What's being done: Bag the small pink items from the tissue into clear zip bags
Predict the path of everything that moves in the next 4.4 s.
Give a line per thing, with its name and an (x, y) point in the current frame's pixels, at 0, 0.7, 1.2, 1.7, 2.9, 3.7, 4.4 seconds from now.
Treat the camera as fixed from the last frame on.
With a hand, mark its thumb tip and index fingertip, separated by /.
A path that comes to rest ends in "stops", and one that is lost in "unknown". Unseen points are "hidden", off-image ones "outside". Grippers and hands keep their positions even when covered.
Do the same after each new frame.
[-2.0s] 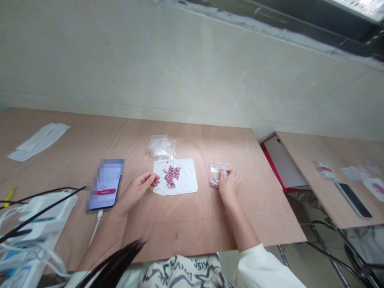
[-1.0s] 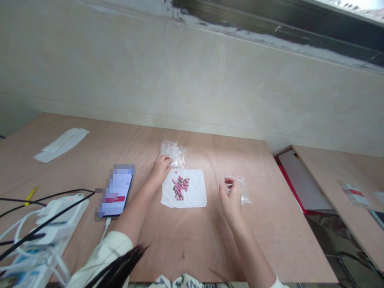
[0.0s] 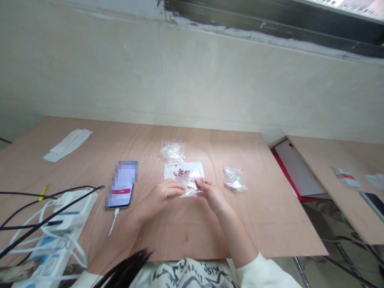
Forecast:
clear zip bag with pink items: (189, 186) (179, 195) (179, 186) (179, 189) (171, 185) (172, 180) (173, 182)
left hand: (181, 196)/(188, 195) (178, 199)/(172, 206) (182, 192)/(181, 197) (182, 199)/(179, 205) (175, 194)/(177, 174) (178, 183)/(176, 171) (178, 185)/(177, 174)
right hand: (197, 178)/(191, 182) (178, 205)/(179, 194) (180, 194)/(174, 198) (179, 192)/(180, 199) (189, 175)/(188, 178) (186, 174)/(185, 173) (184, 175)/(183, 175)

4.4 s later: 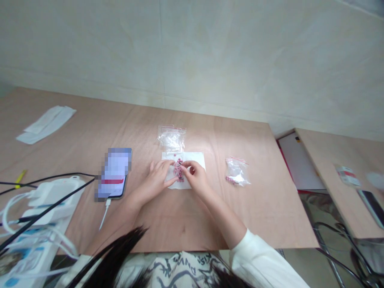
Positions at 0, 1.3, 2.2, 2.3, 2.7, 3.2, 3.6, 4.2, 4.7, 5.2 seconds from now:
left hand: (176, 177)/(176, 165) (176, 180)/(176, 167) (174, 180)/(174, 167) (174, 181)/(174, 168) (174, 184)/(174, 170) (175, 186)/(175, 171) (175, 184)/(171, 165) (165, 177)/(166, 174) (156, 174)/(158, 172) (158, 174)/(160, 173)
right hand: (183, 167)/(182, 167) (186, 173)/(185, 174) (186, 174)/(185, 174) (187, 174)/(185, 174) (189, 173)/(188, 173) (182, 174)/(181, 175) (180, 179)/(178, 179) (190, 175)/(188, 177) (187, 172)/(186, 170) (188, 169)/(187, 170)

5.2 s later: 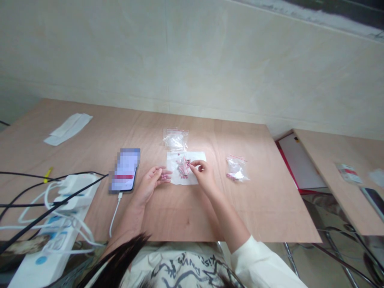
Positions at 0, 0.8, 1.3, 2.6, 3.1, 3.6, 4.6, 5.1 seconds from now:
clear zip bag with pink items: (173, 171) (172, 171) (174, 171) (186, 177) (188, 179) (221, 171) (240, 169) (240, 169)
clear zip bag with pink items: hidden hidden hidden hidden hidden hidden (175, 141) (187, 178)
left hand: (164, 169)/(165, 169) (163, 170)/(163, 168) (165, 171)/(167, 170) (184, 173)/(185, 174) (186, 177)/(186, 180) (179, 172)/(179, 169) (162, 175)/(164, 174) (176, 179)/(176, 180)
right hand: (190, 166)/(190, 166) (191, 165)/(189, 165) (186, 167)/(185, 167) (195, 174)/(196, 176) (195, 175)/(196, 178) (228, 164)/(226, 171) (184, 144)/(179, 144) (199, 173)/(197, 173)

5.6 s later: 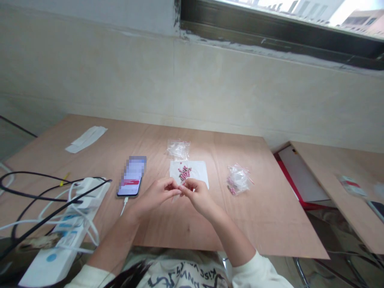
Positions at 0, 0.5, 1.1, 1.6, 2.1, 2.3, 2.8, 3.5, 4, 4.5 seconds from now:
clear zip bag with pink items: (180, 188) (177, 186) (174, 177) (176, 176) (175, 176) (176, 176) (174, 177) (176, 182) (177, 184) (175, 181)
left hand: (179, 190)/(177, 192) (174, 188)/(186, 177) (177, 183)/(178, 169) (180, 182)/(180, 169) (179, 181)/(179, 170) (179, 182)/(179, 170) (178, 182)/(177, 170) (179, 188)/(179, 176) (181, 191)/(181, 178) (180, 188)/(179, 175)
right hand: (179, 187)/(183, 194) (184, 188)/(187, 190) (192, 169)/(190, 168) (187, 169)/(187, 170) (190, 170)/(189, 171) (184, 171)/(184, 171) (189, 173)/(188, 174) (197, 191)/(194, 191) (196, 184)/(194, 182) (193, 179)/(191, 178)

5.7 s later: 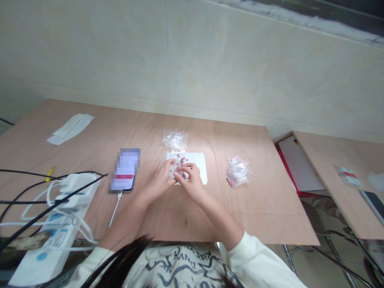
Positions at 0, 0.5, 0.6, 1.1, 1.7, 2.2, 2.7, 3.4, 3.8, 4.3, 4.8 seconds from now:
clear zip bag with pink items: (173, 172) (182, 172) (182, 172) (182, 170) (177, 169) (175, 173) (173, 176) (171, 173) (173, 174) (174, 173) (181, 179)
left hand: (178, 177)/(176, 162) (176, 165)/(177, 166) (177, 164)/(176, 166) (178, 162)/(177, 166) (182, 181)/(170, 162) (176, 185)/(175, 164) (171, 184)/(174, 169) (170, 181)/(170, 165) (173, 183)/(174, 166) (176, 183)/(171, 165) (174, 174)/(175, 176)
right hand: (177, 172)/(177, 171) (190, 165)/(192, 166) (191, 165)/(192, 168) (192, 162)/(194, 166) (183, 169)/(184, 172) (184, 172)/(183, 176) (181, 174)/(183, 176) (187, 160)/(186, 161) (183, 169)/(180, 169) (182, 172)/(180, 171) (188, 175)/(190, 177)

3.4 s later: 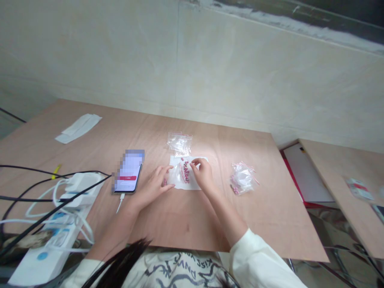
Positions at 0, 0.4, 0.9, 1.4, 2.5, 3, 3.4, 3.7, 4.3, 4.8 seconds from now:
clear zip bag with pink items: (175, 176) (177, 177) (178, 176) (185, 183) (184, 190) (184, 190) (186, 192) (186, 190) (193, 197) (245, 180)
left hand: (173, 184)/(174, 168) (176, 186)/(178, 170) (179, 187)/(176, 168) (178, 178)/(179, 180) (180, 184)/(179, 188) (179, 184)/(179, 189) (185, 185)/(183, 191) (182, 185)/(181, 189) (183, 185)/(185, 185) (170, 183)/(173, 183)
right hand: (191, 164)/(190, 165) (187, 173)/(184, 173) (187, 176)/(184, 175) (193, 180)/(194, 181) (189, 187)/(191, 190) (192, 186)/(192, 187) (189, 187)/(190, 188) (193, 186)/(193, 188) (200, 192)/(200, 194) (208, 160)/(212, 152)

